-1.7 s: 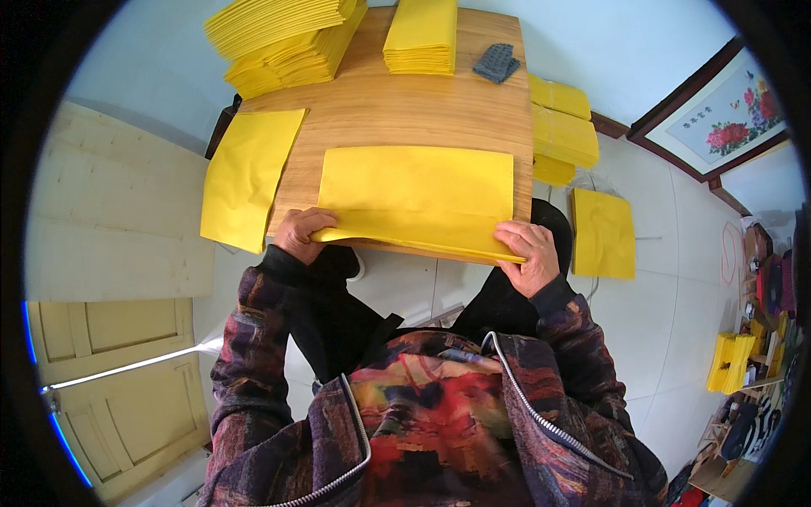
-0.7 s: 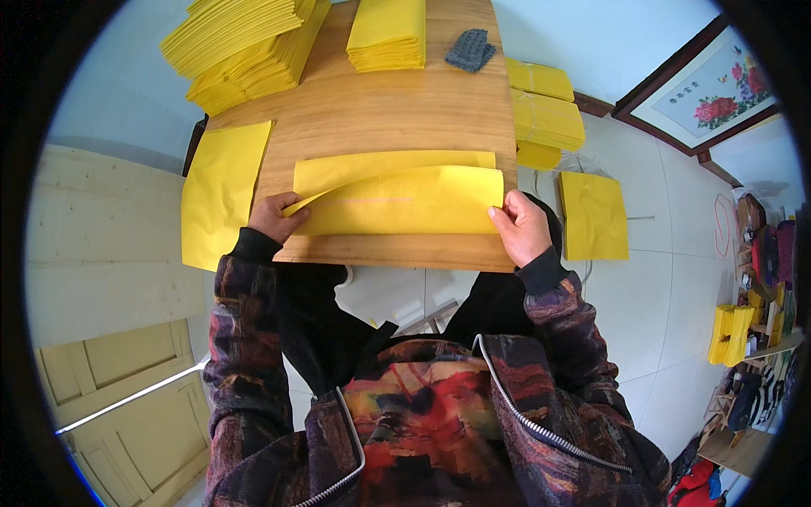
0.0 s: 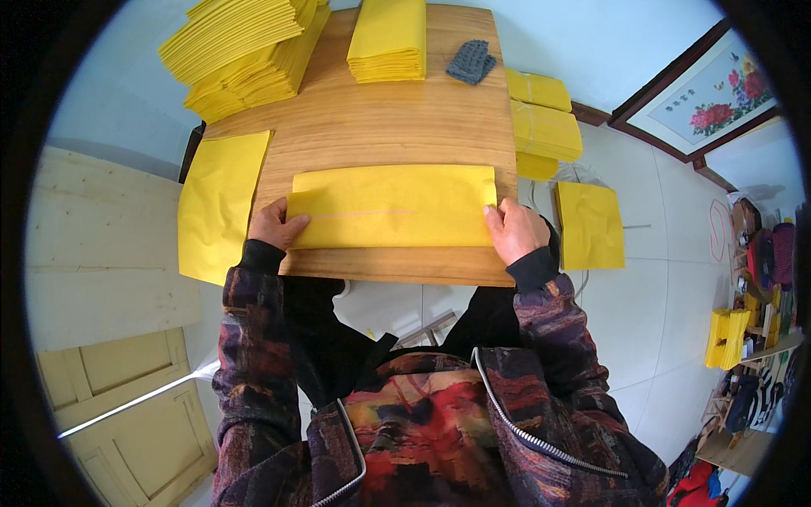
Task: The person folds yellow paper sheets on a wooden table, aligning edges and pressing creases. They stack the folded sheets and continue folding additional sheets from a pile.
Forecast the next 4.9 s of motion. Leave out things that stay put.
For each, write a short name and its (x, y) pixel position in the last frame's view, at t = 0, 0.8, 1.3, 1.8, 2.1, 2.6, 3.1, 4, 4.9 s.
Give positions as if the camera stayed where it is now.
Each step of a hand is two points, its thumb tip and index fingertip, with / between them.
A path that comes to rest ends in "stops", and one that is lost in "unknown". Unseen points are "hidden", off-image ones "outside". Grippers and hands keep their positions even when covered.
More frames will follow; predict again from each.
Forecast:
yellow paper sheet: (393, 207) (392, 207) (392, 205) (394, 203) (393, 204) (389, 203) (389, 205) (389, 205) (392, 236)
left hand: (305, 216)/(302, 207) (304, 217)/(300, 206) (307, 215)/(300, 207) (309, 214)/(302, 203) (306, 213)/(295, 200) (411, 223)/(410, 191) (403, 218)/(399, 184) (295, 231)/(279, 207) (291, 260)/(297, 245)
right hand: (488, 210)/(505, 222) (490, 209)/(504, 219) (494, 206)/(507, 215) (419, 240)/(413, 209) (422, 230)/(417, 199) (425, 215)/(421, 184) (427, 219)/(428, 187) (483, 225)/(502, 190) (497, 242)/(494, 223)

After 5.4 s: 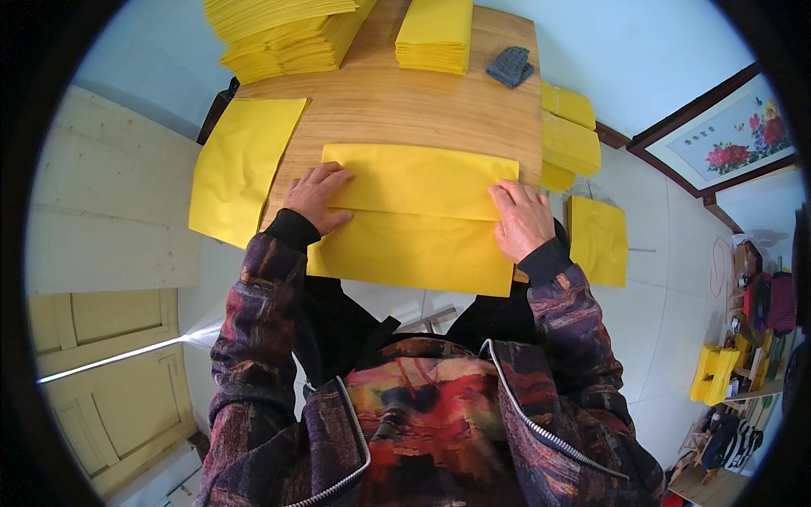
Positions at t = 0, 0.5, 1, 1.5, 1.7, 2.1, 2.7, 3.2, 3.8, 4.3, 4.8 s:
left hand: (343, 216)/(347, 176) (345, 208)/(355, 172) (346, 210)/(362, 172) (430, 274)/(445, 234) (432, 277)/(444, 232) (434, 281)/(448, 231) (435, 283)/(449, 230) (435, 284)/(447, 229) (440, 206)/(441, 168) (442, 208)/(442, 170) (398, 190)/(380, 150)
right hand: (502, 219)/(495, 190) (501, 206)/(500, 197) (501, 210)/(500, 203) (498, 210)/(496, 201) (491, 209)/(489, 198) (453, 212)/(456, 210) (453, 215)/(455, 212) (454, 217)/(453, 213) (449, 238)/(452, 216) (428, 197)/(444, 164) (459, 207)/(494, 165)

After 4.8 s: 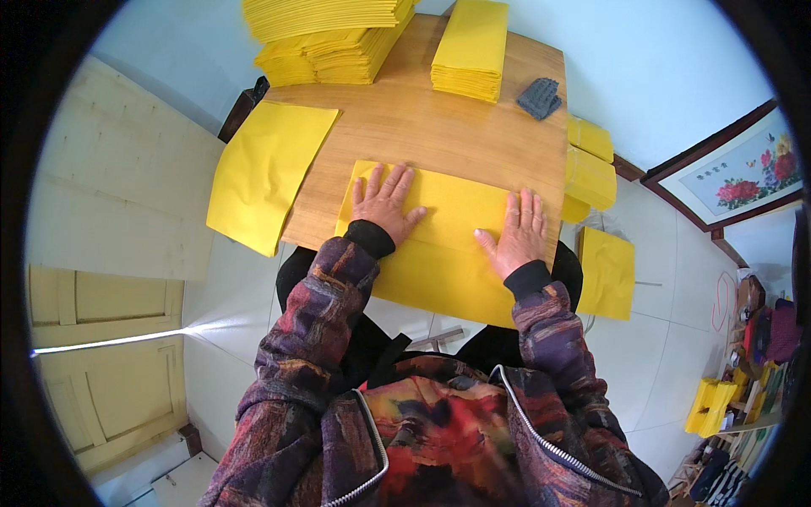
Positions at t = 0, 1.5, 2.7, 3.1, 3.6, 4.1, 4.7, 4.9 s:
left hand: (421, 211)/(408, 170) (389, 207)/(363, 171) (378, 210)/(370, 175) (388, 215)/(377, 179) (355, 273)/(371, 239) (345, 266)/(363, 245) (343, 264)/(353, 244) (344, 265)/(351, 246)
right hand: (479, 233)/(516, 194) (480, 239)/(501, 198) (461, 229)/(478, 191) (497, 232)/(528, 194) (509, 306)/(512, 263) (515, 301)/(517, 266) (520, 300)/(520, 282) (521, 298)/(520, 284)

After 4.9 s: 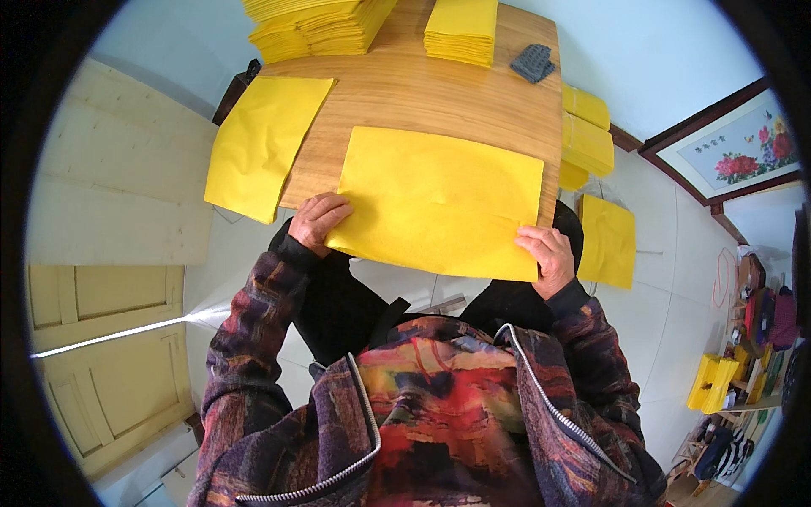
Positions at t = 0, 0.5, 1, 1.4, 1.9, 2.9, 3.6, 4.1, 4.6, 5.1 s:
yellow paper sheet: (438, 202) (440, 181) stops
left hand: (343, 229)/(349, 209) (341, 197)/(345, 190) (344, 183)/(335, 189) (342, 181)/(334, 186) (346, 179)/(335, 184) (346, 178)/(335, 178) (351, 178)/(339, 178) (434, 248)/(450, 209) (437, 256)/(443, 200) (435, 250)/(439, 195)
right hand: (523, 257)/(521, 242) (531, 223)/(530, 220) (531, 212)/(540, 222) (531, 207)/(539, 219) (534, 206)/(541, 218) (532, 205)/(539, 216) (527, 201)/(527, 192) (528, 201)/(527, 190) (530, 201)/(528, 191) (441, 208)/(441, 182)

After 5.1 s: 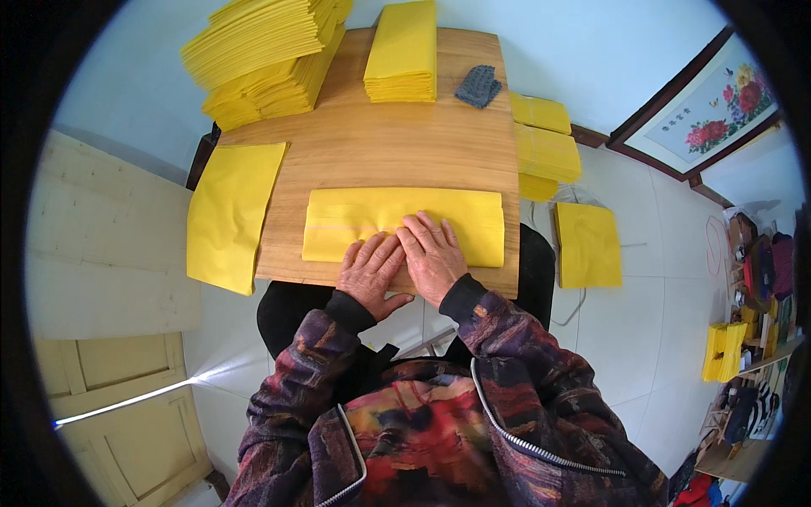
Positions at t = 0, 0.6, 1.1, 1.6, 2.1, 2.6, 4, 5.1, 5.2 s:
left hand: (409, 297)/(403, 244) (393, 265)/(399, 233) (394, 265)/(399, 232) (397, 260)/(404, 231) (394, 254)/(400, 226) (391, 252)/(397, 228) (355, 266)/(354, 253) (366, 246)/(365, 226) (365, 246)/(365, 225)
right hand: (407, 256)/(403, 230) (411, 265)/(410, 208) (416, 267)/(402, 194) (415, 266)/(402, 195) (409, 263)/(401, 195) (405, 258)/(401, 194) (410, 254)/(410, 196) stops

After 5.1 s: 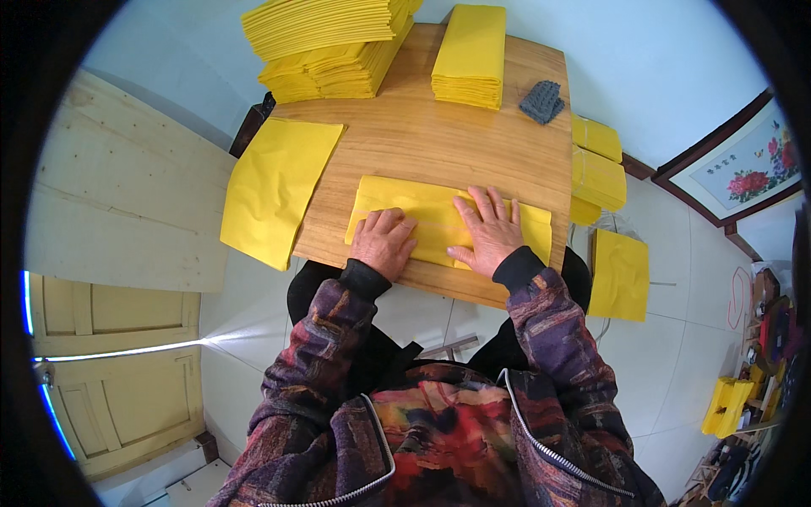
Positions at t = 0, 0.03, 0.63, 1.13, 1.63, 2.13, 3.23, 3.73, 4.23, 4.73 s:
left hand: (410, 242)/(413, 222) (410, 242)/(414, 221) (412, 242)/(415, 223) (414, 240)/(415, 228) (407, 238)/(411, 225) (406, 238)/(413, 224) (415, 246)/(417, 226) (423, 250)/(429, 210) (416, 226)/(423, 211) (434, 238)/(438, 205)

